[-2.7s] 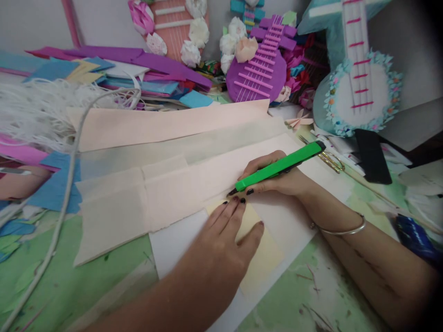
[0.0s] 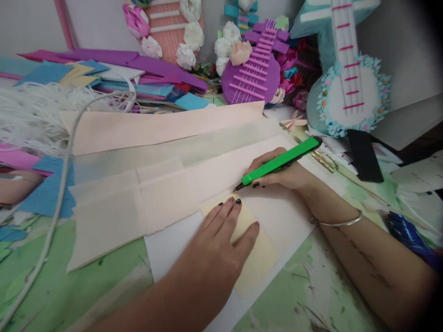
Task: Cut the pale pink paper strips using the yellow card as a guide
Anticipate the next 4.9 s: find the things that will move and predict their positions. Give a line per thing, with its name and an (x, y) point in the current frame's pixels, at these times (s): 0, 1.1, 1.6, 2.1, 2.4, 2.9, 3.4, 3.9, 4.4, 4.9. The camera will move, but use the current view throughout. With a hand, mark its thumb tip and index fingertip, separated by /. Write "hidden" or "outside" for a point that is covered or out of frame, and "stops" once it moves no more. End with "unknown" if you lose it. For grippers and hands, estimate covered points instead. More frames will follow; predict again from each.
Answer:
green utility knife: (280, 162) (280, 161) (281, 160) (286, 152) (302, 145) (308, 216) (289, 219) (291, 220) (308, 241) (303, 238)
yellow card: (242, 240) (242, 240) (242, 240) (214, 286) (151, 306) (207, 272) (207, 272) (207, 272) (167, 295) (146, 296)
left hand: (233, 247)/(255, 226) (233, 247)/(255, 226) (231, 245)/(254, 225) (210, 281)/(237, 263) (164, 289)/(177, 274) (281, 316)/(269, 249) outside/(265, 247) outside/(266, 247) outside/(228, 257) outside/(280, 266)
right hand: (252, 185)/(246, 177) (255, 184)/(249, 177) (255, 184)/(249, 177) (264, 161)/(260, 160) (285, 133)/(272, 145) (291, 204)/(288, 186) (276, 212)/(276, 195) (275, 212)/(275, 195) (287, 235)/(290, 212) (282, 238)/(287, 210)

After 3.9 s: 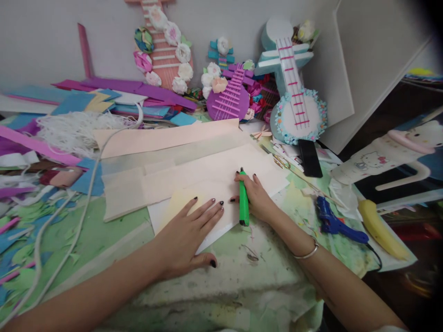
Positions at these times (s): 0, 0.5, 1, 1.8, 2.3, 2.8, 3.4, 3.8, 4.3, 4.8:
green utility knife: (244, 198) (251, 209) (249, 208) (250, 207) (254, 209) (249, 212) (249, 211) (251, 211) (244, 192) (244, 192)
yellow card: (184, 219) (161, 233) (147, 234) stops
left hand: (221, 260)/(224, 213) (211, 269)/(200, 218) (233, 276)/(231, 222) (226, 277)/(233, 221) (228, 274)/(234, 219) (227, 276)/(232, 220) (221, 273)/(232, 222) (222, 272)/(234, 218) (216, 257)/(226, 212) (211, 257)/(226, 211)
right hand: (235, 194)/(235, 182) (240, 207)/(241, 192) (237, 209)/(241, 192) (237, 207)/(239, 192) (239, 210)/(243, 190) (237, 215)/(239, 195) (237, 213)/(238, 195) (238, 214)/(241, 192) (232, 196)/(236, 180) (233, 197)/(236, 179)

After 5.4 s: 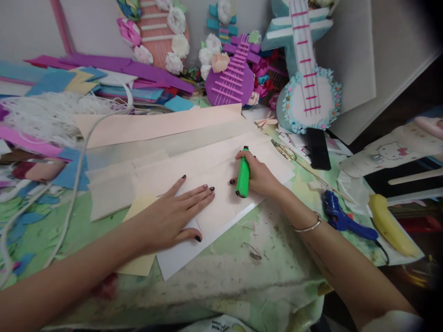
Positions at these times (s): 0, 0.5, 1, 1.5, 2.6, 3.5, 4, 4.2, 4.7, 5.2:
green utility knife: (244, 173) (243, 172) (244, 172) (237, 161) (246, 200) (243, 205) (242, 205) (242, 206) (243, 211) (244, 220)
small pale pink paper piece: (215, 207) (215, 207) (215, 207) (215, 207) (206, 188) (190, 168) (182, 168) (184, 168) (186, 164) (187, 163)
right hand: (233, 180)/(237, 162) (232, 180)/(236, 161) (232, 180)/(236, 160) (229, 171)/(232, 149) (233, 208)/(236, 182) (227, 213)/(230, 188) (227, 213)/(230, 189) (227, 214)/(229, 189) (229, 219)/(229, 193) (231, 230)/(228, 203)

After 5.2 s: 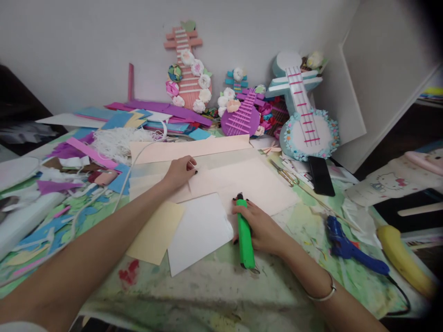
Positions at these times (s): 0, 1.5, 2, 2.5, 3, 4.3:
green utility knife: (245, 232) (237, 238) (243, 238) (252, 238) (267, 238) (236, 201)
yellow card: (157, 231) (157, 231) (157, 231) (147, 241) (209, 218) (228, 208)
large pale pink paper sheet: (202, 172) (193, 176) (187, 180) stops
left hand: (198, 169)/(195, 167) (139, 142)/(134, 135) (159, 181)/(154, 185) (153, 267)/(162, 241) (194, 245)/(194, 248) (224, 240)/(223, 219)
right hand: (233, 240)/(232, 216) (224, 248)/(224, 220) (229, 242)/(229, 217) (240, 242)/(240, 220) (245, 229)/(251, 213) (239, 200)/(239, 188)

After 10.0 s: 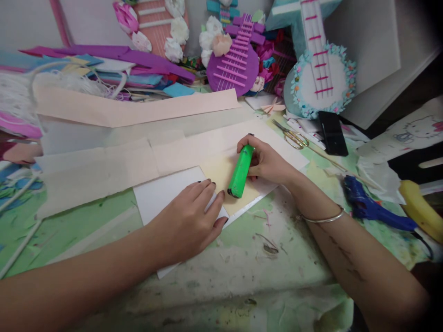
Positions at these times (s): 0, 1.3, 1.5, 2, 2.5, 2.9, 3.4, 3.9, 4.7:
green utility knife: (241, 171) (249, 164) (292, 128) (275, 137) (273, 150) (271, 150) (270, 152) stops
yellow card: (228, 181) (228, 184) (229, 190) (236, 186) stops
left hand: (225, 217)/(224, 195) (221, 213)/(226, 197) (229, 207)/(230, 187) (236, 186)/(232, 175) (236, 186)/(233, 175) (236, 185)/(232, 174) (236, 186)/(232, 174) (237, 186)/(233, 175) (238, 185)/(232, 165)
right hand: (242, 175)/(241, 154) (246, 167)/(248, 145) (270, 126)/(265, 129) (255, 129)/(242, 131) (240, 151)/(238, 145) (239, 150)/(235, 146) (239, 152)/(235, 148) stops

